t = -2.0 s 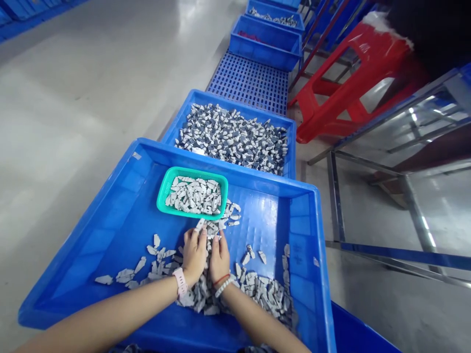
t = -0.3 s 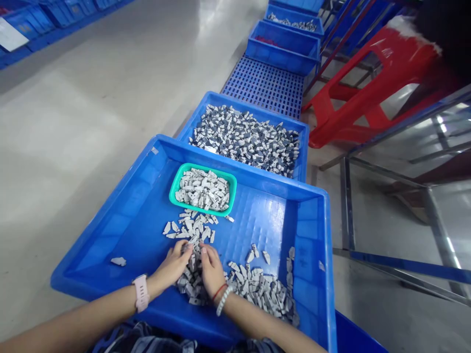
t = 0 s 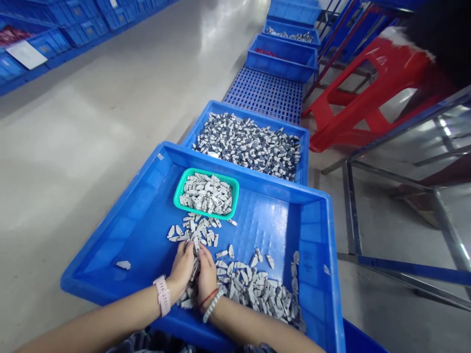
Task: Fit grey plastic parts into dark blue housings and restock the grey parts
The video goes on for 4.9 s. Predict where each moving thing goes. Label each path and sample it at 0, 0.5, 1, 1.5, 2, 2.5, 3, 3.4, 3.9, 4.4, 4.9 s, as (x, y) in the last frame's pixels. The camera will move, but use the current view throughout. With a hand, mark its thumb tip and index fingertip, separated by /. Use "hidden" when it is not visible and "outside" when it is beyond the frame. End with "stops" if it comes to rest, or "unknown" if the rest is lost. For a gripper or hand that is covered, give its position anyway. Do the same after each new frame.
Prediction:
handful of grey plastic parts: (196, 263) (212, 197) hidden hidden hidden hidden hidden hidden hidden hidden hidden
handful of grey plastic parts: hidden hidden (242, 288) (254, 290) (249, 281) (219, 196) hidden hidden hidden hidden hidden
handful of grey plastic parts: hidden hidden hidden hidden hidden hidden (217, 236) (212, 248) (216, 237) (207, 190) hidden
left hand: (191, 241)/(193, 242) (199, 173)/(203, 178) (194, 263)/(188, 256) (242, 277)/(240, 261) (252, 265)/(249, 261) (208, 183)/(206, 181) (196, 239)/(188, 211) (209, 229)/(204, 217) (215, 228)/(216, 228) (192, 169)/(195, 170) (184, 187)/(183, 186)
right hand: (201, 251)/(195, 245) (229, 194)/(218, 190) (271, 277)/(279, 273) (271, 276)/(266, 277) unknown

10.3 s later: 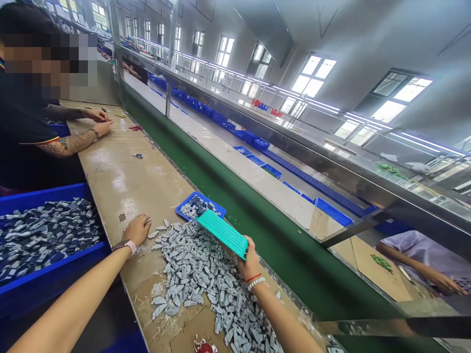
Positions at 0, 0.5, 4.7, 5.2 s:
green plastic basket: (222, 233) (255, 244) hidden outside
left hand: (153, 221)/(151, 217) (168, 217)/(166, 215) unknown
right hand: (240, 257)/(242, 237) (267, 270)/(281, 258) unknown

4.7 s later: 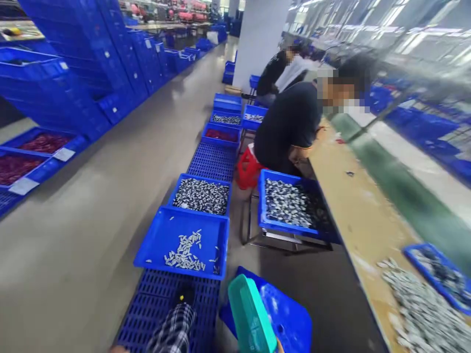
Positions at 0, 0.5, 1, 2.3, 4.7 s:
green plastic basket: hidden (213, 240) hidden (187, 231) (187, 231)

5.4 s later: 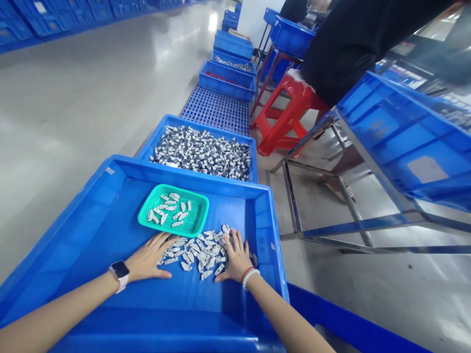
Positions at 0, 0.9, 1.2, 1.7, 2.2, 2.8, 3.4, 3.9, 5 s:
handful of grey plastic parts: (200, 253) (200, 254) (205, 254) (196, 226) hidden hidden hidden hidden hidden
left hand: (173, 275)/(178, 238) (196, 264)/(199, 248) (201, 263)/(204, 245) (199, 231)/(194, 225) (169, 257)/(174, 243) (185, 303)/(194, 276) (192, 272)/(190, 268) (178, 206)/(175, 201) (211, 272)/(219, 260)
right hand: (216, 284)/(223, 235) (205, 268)/(203, 246) (204, 264)/(203, 248) (189, 231)/(192, 225) (206, 262)/(216, 222) (188, 242)/(193, 232) (204, 248)/(202, 247) (200, 210)/(202, 204) (216, 271)/(218, 249)

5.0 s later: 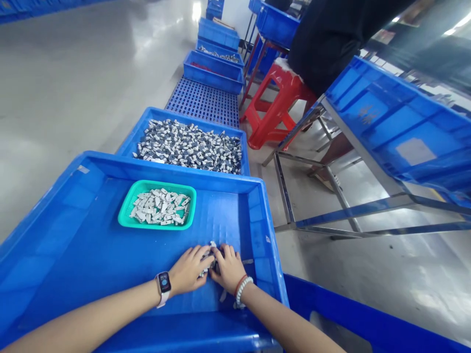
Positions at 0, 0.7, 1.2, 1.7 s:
handful of grey plastic parts: (210, 263) (196, 232) hidden hidden
left hand: (205, 272)/(213, 259) (203, 232)/(199, 231) (199, 231)/(204, 225) (208, 223)/(207, 216)
right hand: (210, 271)/(211, 248) (211, 298)/(213, 260) (206, 314)/(195, 277) (209, 294)/(204, 286)

